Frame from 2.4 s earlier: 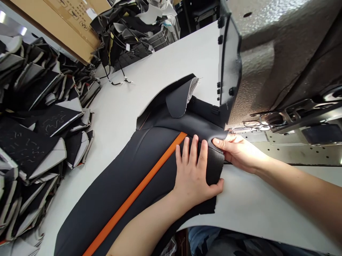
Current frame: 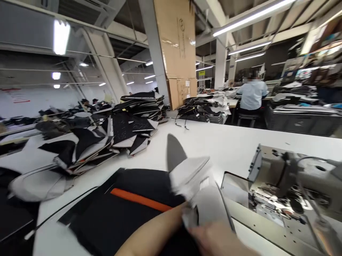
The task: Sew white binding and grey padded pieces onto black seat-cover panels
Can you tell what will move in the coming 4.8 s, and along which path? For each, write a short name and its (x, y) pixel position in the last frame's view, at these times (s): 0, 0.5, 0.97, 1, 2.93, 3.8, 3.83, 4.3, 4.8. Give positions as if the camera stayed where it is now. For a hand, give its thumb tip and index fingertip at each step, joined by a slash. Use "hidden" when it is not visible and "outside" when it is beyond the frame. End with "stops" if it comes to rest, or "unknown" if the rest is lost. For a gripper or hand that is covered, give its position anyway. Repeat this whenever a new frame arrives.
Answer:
black seat-cover panel with orange stripe and grey backing: hidden hidden (190, 165) (190, 165) (191, 193) (188, 194) (189, 194) (194, 190) (203, 187)

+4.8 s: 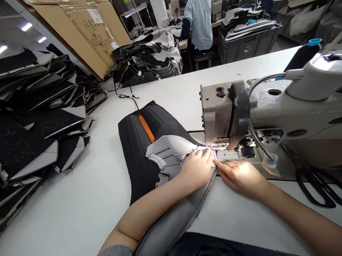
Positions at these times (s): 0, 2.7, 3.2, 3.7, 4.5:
black seat-cover panel with orange stripe and grey backing: (163, 167) hidden (159, 174) (163, 174) (165, 168)
long white binding strip: hidden hidden outside (211, 235) (226, 212)

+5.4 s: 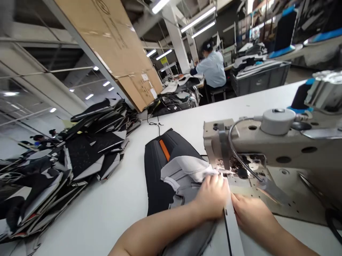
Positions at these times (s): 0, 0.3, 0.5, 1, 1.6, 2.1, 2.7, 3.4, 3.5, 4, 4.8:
black seat-cover panel with orange stripe and grey backing: (176, 181) (177, 184) (176, 185) (181, 183) (179, 180) (176, 182) (176, 194) (181, 183) (181, 183) (181, 174) (178, 162)
long white binding strip: (232, 224) (214, 223) (185, 176) (237, 247) (184, 186) (214, 236) (227, 250) (225, 209) (225, 205) (225, 185) (225, 179)
left hand: (226, 197)/(224, 187) (220, 194)/(220, 191) (210, 178)/(217, 190) (226, 207)/(226, 185) (212, 180)/(217, 181) (226, 216)/(225, 192) (234, 232)/(228, 199) (223, 210)/(227, 195) (222, 210)/(228, 195) (224, 206)/(226, 191) (222, 186)/(223, 188)
right hand: (237, 204)/(232, 205) (229, 198)/(225, 189) (229, 201)/(225, 185) (233, 204)/(235, 210) outside/(195, 239) (172, 255)/(174, 228) outside (231, 245)/(217, 237) (233, 242)/(220, 233) (233, 227)/(229, 225) (236, 205)/(226, 194)

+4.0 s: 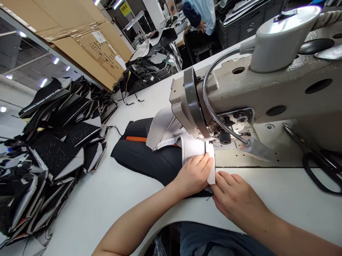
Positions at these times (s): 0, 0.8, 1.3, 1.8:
black seat-cover panel with orange stripe and grey backing: (163, 153) (157, 142) (153, 131) (143, 130)
left hand: (210, 174)/(212, 160) (207, 157)/(209, 158) (204, 142)/(202, 146) (201, 140)/(204, 143)
right hand: (218, 191)/(215, 190) (221, 171)/(212, 163) (216, 168)/(211, 158) (218, 170)/(213, 166)

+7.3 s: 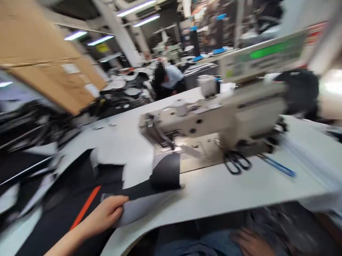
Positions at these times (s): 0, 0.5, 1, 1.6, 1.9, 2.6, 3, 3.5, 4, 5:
black seat-cover panel with orange stripe and grey backing: (91, 206) (103, 208) (113, 209) (126, 194) (118, 195) (127, 220) (126, 212) (123, 213) (129, 211) (137, 209)

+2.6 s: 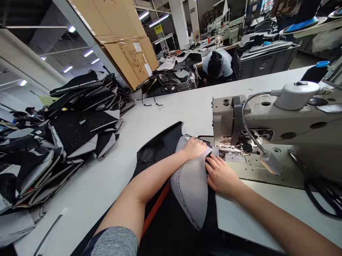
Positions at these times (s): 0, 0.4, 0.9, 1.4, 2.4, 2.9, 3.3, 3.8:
black seat-cover panel with orange stripe and grey backing: (171, 196) (173, 190) (171, 190) (177, 191) (184, 193) (182, 194) (182, 196) (186, 193)
left hand: (205, 147)/(202, 148) (205, 143)/(204, 146) (201, 163)/(208, 156) (212, 159)/(218, 157) (220, 159)/(221, 159) (219, 159)/(222, 158) (220, 160)/(222, 160) (237, 169)/(230, 172)
right hand: (208, 177)/(204, 166) (211, 171)/(207, 182) (216, 188)/(206, 182) (218, 189)/(210, 186) (228, 190)/(217, 188) (229, 193)/(222, 195) (230, 196)/(220, 198) (230, 189)/(215, 188)

